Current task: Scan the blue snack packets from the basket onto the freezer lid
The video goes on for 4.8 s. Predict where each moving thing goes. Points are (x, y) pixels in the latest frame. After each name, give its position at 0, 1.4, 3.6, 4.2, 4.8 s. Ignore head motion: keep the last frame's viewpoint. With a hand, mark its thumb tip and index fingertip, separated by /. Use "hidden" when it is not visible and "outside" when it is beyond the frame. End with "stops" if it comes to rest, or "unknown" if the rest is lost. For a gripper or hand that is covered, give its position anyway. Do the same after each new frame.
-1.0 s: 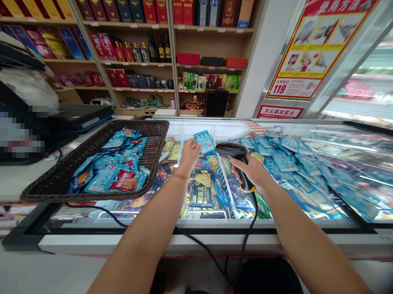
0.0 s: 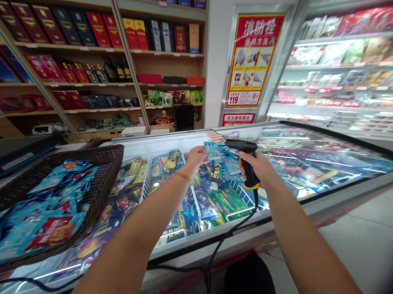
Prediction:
black and yellow barcode scanner: (246, 158) (190, 175) (198, 173) (191, 178) (201, 172)
right hand: (237, 152)/(239, 157) (179, 174)/(187, 175) (189, 169)/(195, 174) (182, 179)/(190, 183) (193, 169)/(200, 173)

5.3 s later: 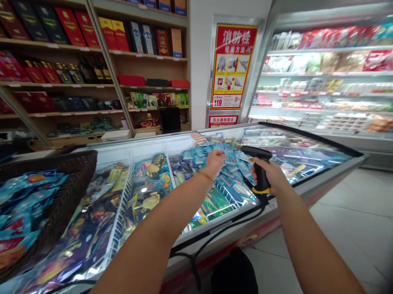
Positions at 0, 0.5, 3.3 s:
black and yellow barcode scanner: (260, 165) (250, 168) (169, 176)
left hand: (229, 156)/(224, 154) (221, 156)/(221, 152) (137, 166)/(132, 169)
right hand: (251, 158)/(251, 162) (241, 162)/(243, 166) (158, 175)/(165, 177)

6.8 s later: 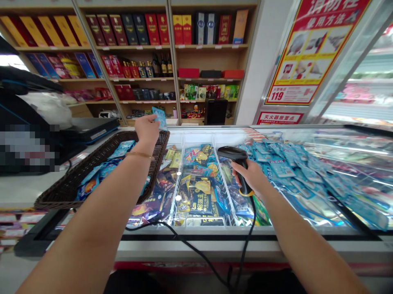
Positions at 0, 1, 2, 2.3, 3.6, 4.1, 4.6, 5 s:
black and yellow barcode scanner: (238, 164) (235, 168) (354, 164) (348, 168) (238, 164) (238, 165) (239, 164) (234, 167)
blue snack packet: hidden (203, 149) (291, 152) hidden hidden hidden hidden hidden
blue snack packet: hidden hidden hidden hidden hidden (168, 126) (196, 157) (202, 154)
right hand: (229, 163)/(234, 168) (226, 167)/(233, 173) (338, 157)/(342, 165) (332, 160)/(340, 169) (229, 161)/(235, 167) (229, 160)/(233, 166) (230, 160)/(235, 164) (224, 165)/(227, 165)

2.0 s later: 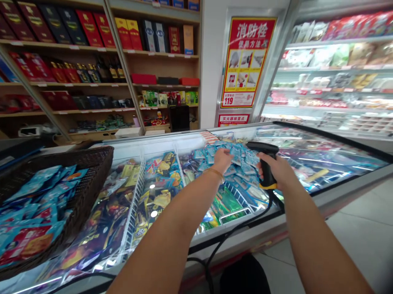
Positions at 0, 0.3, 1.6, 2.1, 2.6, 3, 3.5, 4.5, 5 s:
black and yellow barcode scanner: (265, 159) (262, 163) (184, 176) (183, 177) (184, 176) (178, 180) (176, 182) (218, 168) (285, 169)
blue snack packet: hidden hidden hidden (102, 145) (144, 174) (152, 170) (150, 168) (181, 161) (239, 151)
left hand: (235, 156)/(231, 152) (230, 156)/(227, 152) (75, 177)/(79, 180) (87, 147)/(89, 145) (128, 168)/(144, 164) (150, 165)/(147, 168) (151, 170)/(148, 168) (181, 165)/(178, 161) (242, 150)/(237, 147)
right hand: (256, 155)/(260, 161) (253, 158)/(258, 164) (174, 174)/(182, 178) (173, 174)/(180, 178) (173, 173)/(181, 176) (167, 181)/(174, 179) (167, 183)/(175, 185) (209, 165)/(216, 171) (277, 162)/(277, 168)

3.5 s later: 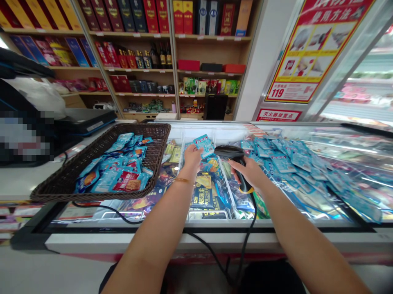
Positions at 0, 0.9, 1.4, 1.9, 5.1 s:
black and yellow barcode scanner: (236, 163) (287, 158) (389, 178) (332, 166) (243, 162)
blue snack packet: (204, 146) (235, 145) (303, 147) hidden hidden
left hand: (206, 149)/(203, 145) (235, 149)/(232, 145) (308, 146)/(302, 142) (265, 140)/(264, 137) unknown
right hand: (228, 161)/(232, 166) (276, 152)/(282, 161) (376, 166)/(372, 174) (319, 159)/(320, 166) (233, 158)/(239, 163)

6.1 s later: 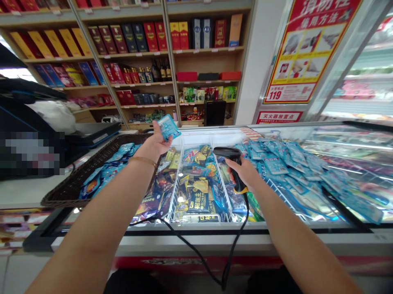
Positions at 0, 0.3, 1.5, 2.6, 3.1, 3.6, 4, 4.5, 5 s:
black and yellow barcode scanner: (233, 163) (235, 162) (226, 167) (246, 160) (342, 161) (290, 158) (235, 155) (233, 164) (235, 163)
blue snack packet: (168, 127) (189, 139) hidden (208, 155) (275, 141) hidden hidden hidden hidden
left hand: (160, 119)/(163, 126) (194, 144)/(188, 144) unknown
right hand: (222, 160)/(229, 165) (226, 157)/(231, 164) (217, 166)/(223, 169) (237, 155)/(242, 162) (326, 152)/(329, 161) (278, 152)/(284, 160) (226, 152)/(232, 159) (225, 161)/(231, 167) (226, 160)/(232, 167)

